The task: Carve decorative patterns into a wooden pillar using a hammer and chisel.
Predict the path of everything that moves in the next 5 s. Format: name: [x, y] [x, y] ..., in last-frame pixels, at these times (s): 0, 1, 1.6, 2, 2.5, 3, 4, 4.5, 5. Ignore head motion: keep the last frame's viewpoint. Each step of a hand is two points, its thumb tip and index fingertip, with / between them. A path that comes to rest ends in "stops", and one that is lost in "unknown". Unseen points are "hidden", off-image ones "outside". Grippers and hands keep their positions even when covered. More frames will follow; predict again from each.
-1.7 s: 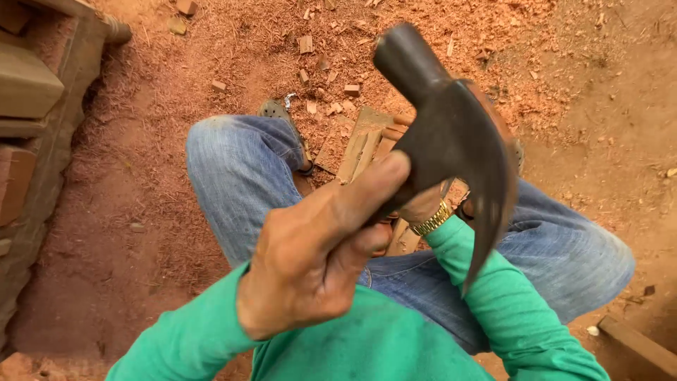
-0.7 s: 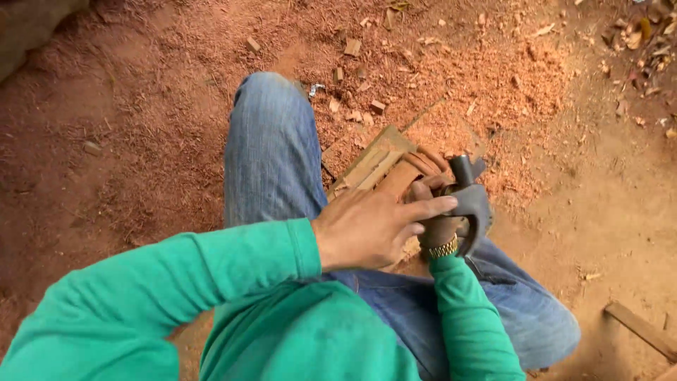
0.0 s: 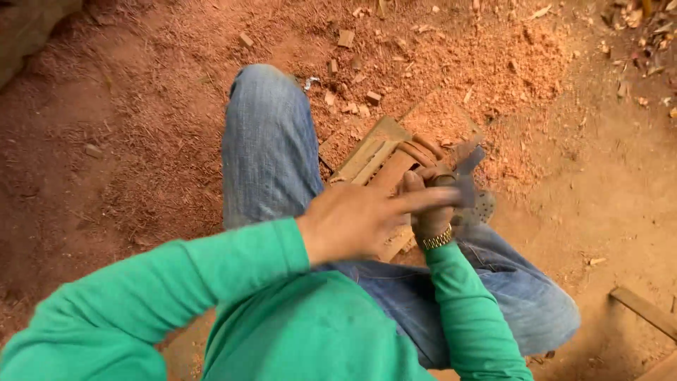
claw hammer: [463, 193] [477, 182] [348, 150] [352, 143] [352, 146] [441, 202] [440, 211] [475, 213] [376, 171]
wooden-handled chisel: [441, 182] [425, 180] [479, 165] [451, 169] [429, 193] hidden hidden [412, 198] [439, 160]
left hand: [422, 225]/[461, 198] [417, 226]/[445, 196] [334, 182]/[348, 140] [336, 185]/[341, 145] [338, 187]/[342, 147] [394, 240]/[413, 202] [395, 238]/[430, 208] [415, 253]/[446, 222] [359, 215]/[363, 170]
right hand: [401, 180]/[404, 179] [390, 180]/[398, 177] [474, 140]/[480, 146] [434, 168]/[436, 165] [394, 194]/[409, 204] [403, 227]/[405, 147] [385, 200]/[407, 170] [369, 218]/[397, 193] [437, 135]/[429, 155]

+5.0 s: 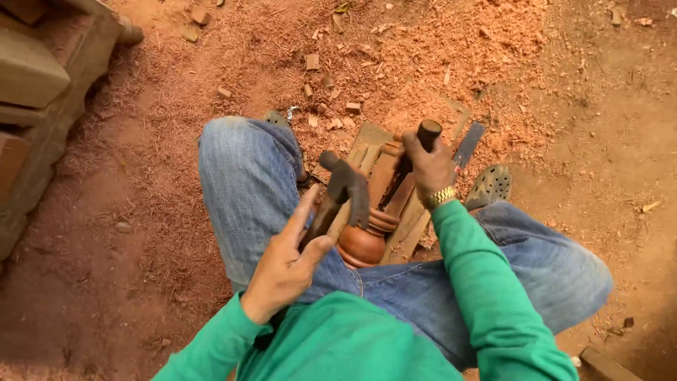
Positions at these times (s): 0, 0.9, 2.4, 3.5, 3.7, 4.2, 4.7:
claw hammer: [336, 190] [338, 203] [404, 256] [321, 193] [278, 185] [296, 187] [300, 188]
wooden-handled chisel: [413, 157] [413, 196] hidden [400, 191] [422, 157] [423, 184] [417, 191]
left hand: [329, 238]/[326, 192] [330, 234]/[330, 222] [363, 252]/[385, 223] [311, 221]/[313, 183] [275, 219]/[266, 184] [290, 217]/[284, 183] [293, 217]/[288, 183]
right hand: [401, 134]/[403, 154] [380, 193]/[392, 203] [371, 205]/[374, 214] [377, 192]/[388, 192] [405, 141]/[403, 145] [388, 183]/[402, 193] [384, 189]/[398, 198]

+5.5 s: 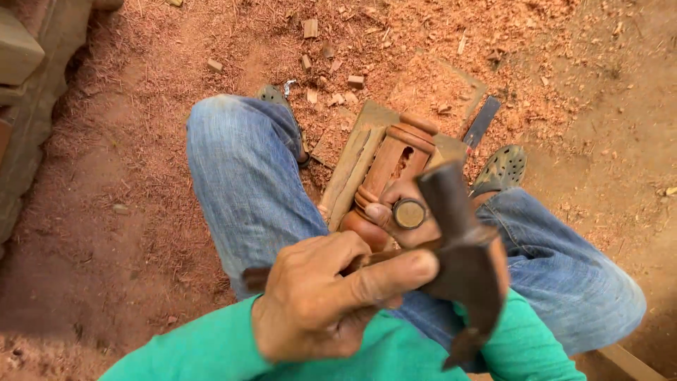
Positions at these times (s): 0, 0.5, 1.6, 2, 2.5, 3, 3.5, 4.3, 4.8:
claw hammer: [453, 273] [409, 226] [261, 176] [279, 174] [308, 182] [445, 236] [402, 223] [248, 172] [259, 176]
wooden-handled chisel: [407, 213] hidden [457, 173] [422, 195] [407, 210] [411, 215] [424, 196] [451, 153] [474, 116]
left hand: [377, 271]/[421, 244] [372, 259]/[396, 222] [259, 209]/[245, 170] [272, 207]/[263, 167] [296, 219]/[296, 177] [383, 259]/[407, 223] [363, 255]/[390, 219] [244, 211]/[237, 170] [249, 212]/[243, 172]
right hand: [377, 218]/[392, 208] [361, 214]/[377, 215] [413, 174]/[427, 184] [386, 193]/[398, 204] [369, 207]/[386, 215] [372, 211]/[381, 186] [366, 215]/[373, 216] [425, 149]/[435, 146] [450, 120]/[458, 103]

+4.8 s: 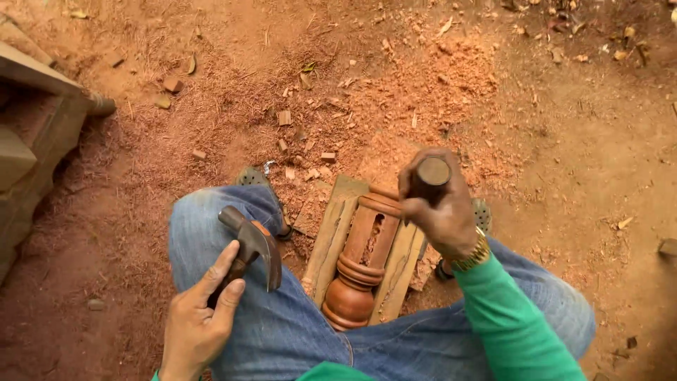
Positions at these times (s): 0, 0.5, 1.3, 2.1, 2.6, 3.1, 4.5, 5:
claw hammer: [246, 251] [253, 247] [251, 248] [447, 227] [434, 253] [403, 219] [317, 230] [366, 238]
wooden-handled chisel: [425, 185] [423, 199] [417, 203] [407, 204] hidden hidden [410, 204] [408, 203]
left hand: [238, 287]/[232, 248] [244, 284]/[238, 245] [243, 285]/[237, 247] [394, 282]/[417, 239] [396, 290]/[404, 242] [383, 248]/[395, 211] [306, 272]/[304, 224] [346, 297]/[338, 242]
right hand: [406, 190]/[411, 175] [380, 198]/[395, 208] [379, 200]/[393, 210] [396, 213]/[390, 191] [426, 183]/[402, 152] [376, 214]/[380, 178] [371, 203]/[383, 209] [399, 257]/[368, 194]

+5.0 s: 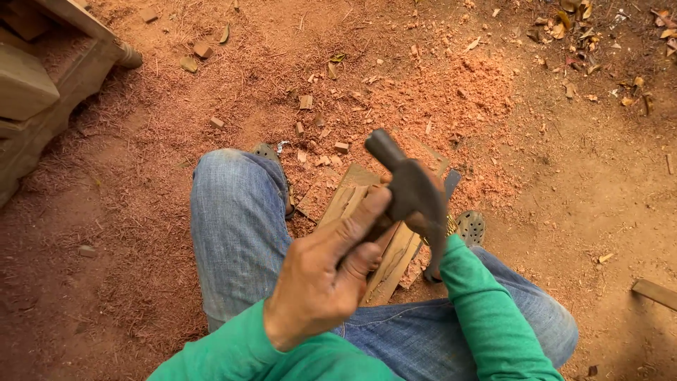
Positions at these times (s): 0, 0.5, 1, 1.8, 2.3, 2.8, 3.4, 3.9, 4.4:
claw hammer: [403, 197] [457, 217] [391, 177] [360, 186] [364, 189] [423, 217] [415, 206] [446, 188] [448, 230]
wooden-handled chisel: [424, 190] [421, 189] [447, 198] [427, 192] [425, 192] [411, 201] hidden hidden [413, 198]
left hand: [375, 248]/[378, 197] [411, 238]/[430, 209] [366, 224]/[372, 175] [342, 228]/[346, 182] [346, 234]/[351, 185] [385, 255]/[408, 212] [391, 244]/[413, 199] [407, 238]/[425, 198] [395, 249]/[419, 216]
right hand: [413, 234]/[397, 170] [396, 178]/[405, 186] [402, 198]/[395, 144] [397, 188]/[403, 192] [394, 191]/[399, 193] [419, 170]/[402, 193] [390, 205]/[393, 200] [405, 215]/[402, 184] [380, 196]/[391, 188]

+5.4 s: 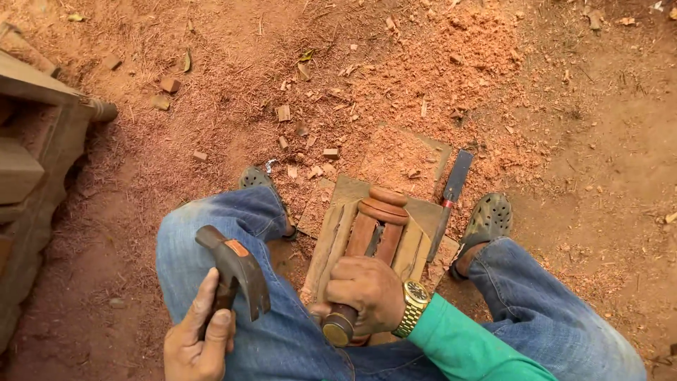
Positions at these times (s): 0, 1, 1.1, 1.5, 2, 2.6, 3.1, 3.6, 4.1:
claw hammer: [230, 273] [332, 301] [362, 265] [326, 276] [347, 304] [289, 266] [198, 270] [218, 264] [323, 291]
wooden-handled chisel: [351, 296] [369, 250] [375, 241] [394, 210] [411, 183] [407, 201] [402, 225] stops
left hand: [223, 313]/[207, 273] [329, 331]/[319, 283] [344, 309]/[344, 265] [310, 314]/[317, 268] [322, 346]/[316, 303] [275, 318]/[275, 267] [198, 310]/[181, 268] [219, 306]/[201, 263] [304, 338]/[291, 297]
right hand: [311, 310]/[345, 304] [344, 255]/[342, 239] [351, 247]/[342, 223] [373, 205]/[352, 202] [395, 215]/[383, 199] [323, 273]/[298, 211] [358, 234]/[373, 238] [357, 223]/[373, 229] [363, 221]/[377, 216]

